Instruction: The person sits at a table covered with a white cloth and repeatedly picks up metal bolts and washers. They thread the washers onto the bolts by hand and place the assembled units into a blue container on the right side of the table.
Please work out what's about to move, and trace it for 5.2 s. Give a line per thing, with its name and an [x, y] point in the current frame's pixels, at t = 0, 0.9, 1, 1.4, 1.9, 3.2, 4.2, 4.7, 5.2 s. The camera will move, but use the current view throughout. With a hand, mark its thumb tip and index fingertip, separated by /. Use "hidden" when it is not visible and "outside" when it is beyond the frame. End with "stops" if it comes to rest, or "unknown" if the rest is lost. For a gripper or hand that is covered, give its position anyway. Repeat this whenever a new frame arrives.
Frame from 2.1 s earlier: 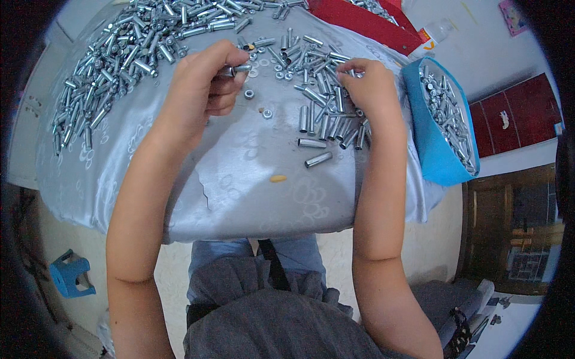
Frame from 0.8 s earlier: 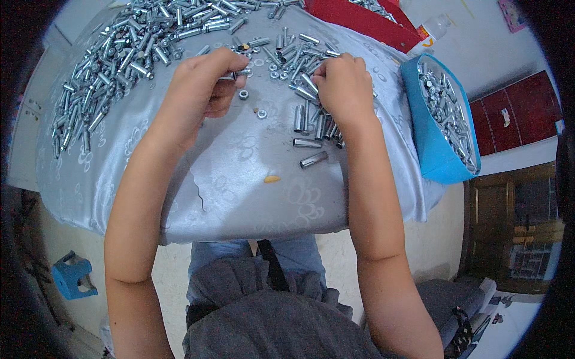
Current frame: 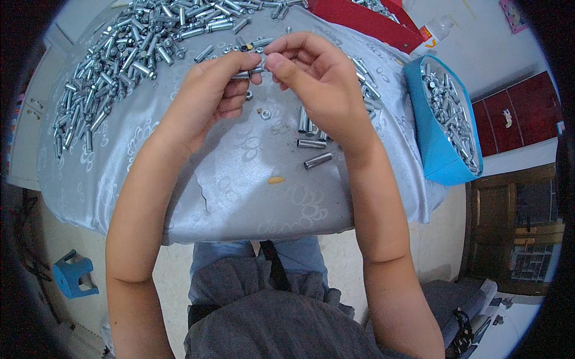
metal sleeve anchor bolt: [246, 73] [246, 84] [250, 88] [234, 68] [229, 59] [244, 82] [246, 67] [243, 72] [243, 72]
small metal washer: [265, 59] [261, 80] [266, 86] [248, 65] hidden hidden hidden hidden hidden
metal hex nut: [266, 114] [266, 114] [266, 114] [266, 114] [266, 114] [260, 80] [261, 61] [259, 68] [259, 70]
left hand: [253, 57]/[254, 80] [255, 62]/[254, 82] [258, 65]/[256, 86] [240, 50]/[241, 69] [237, 39]/[240, 64] [254, 64]/[251, 87] [246, 46]/[234, 87] [245, 54]/[234, 82] [243, 55]/[234, 82]
right hand: [272, 64]/[269, 53] [269, 80]/[263, 79] [273, 80]/[264, 81] [260, 73]/[260, 62] [265, 104]/[270, 87] [265, 82]/[261, 77] [271, 66]/[267, 54] [261, 85]/[271, 81] [270, 86]/[276, 72]

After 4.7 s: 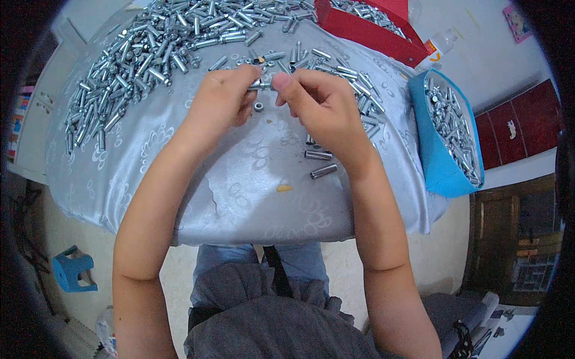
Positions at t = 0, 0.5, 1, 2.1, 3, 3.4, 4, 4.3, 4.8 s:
metal sleeve anchor bolt: [257, 85] [257, 85] [260, 91] [262, 97] hidden hidden hidden hidden hidden
metal hex nut: [272, 83] [271, 84] [271, 92] [274, 98] hidden hidden hidden hidden hidden
left hand: [259, 68]/[248, 94] [257, 69]/[248, 94] [262, 73]/[254, 101] [267, 72]/[261, 103] [266, 70]/[257, 114] [256, 68]/[254, 105] [225, 49]/[237, 74] [210, 46]/[220, 65] outside
right hand: [274, 99]/[282, 95] [282, 100]/[287, 86] [278, 108]/[285, 90] [269, 111]/[282, 97] [268, 96]/[277, 128] [265, 96]/[264, 102] [307, 90]/[303, 67] [300, 81]/[302, 67] [296, 86]/[298, 82]

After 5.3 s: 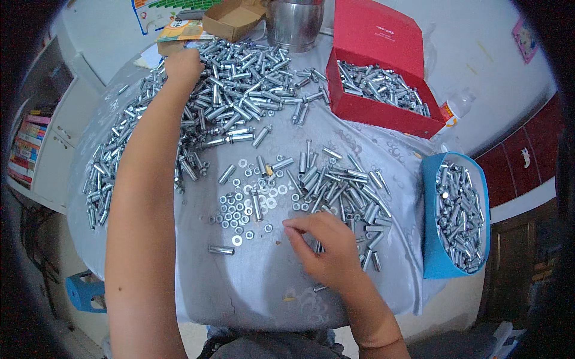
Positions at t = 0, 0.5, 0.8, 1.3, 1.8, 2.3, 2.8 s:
left hand: [200, 65]/[191, 62] [158, 31]/[157, 38] [181, 54]/[182, 59] [292, 224]/[290, 205] [254, 193]/[244, 178] [222, 246]/[223, 231] [276, 237]/[277, 211]
right hand: [293, 234]/[294, 225] [296, 229]/[297, 221] [300, 221]/[301, 213] [320, 198]/[322, 189] [317, 199]/[317, 190] [325, 199]/[323, 190] [308, 209]/[304, 194]

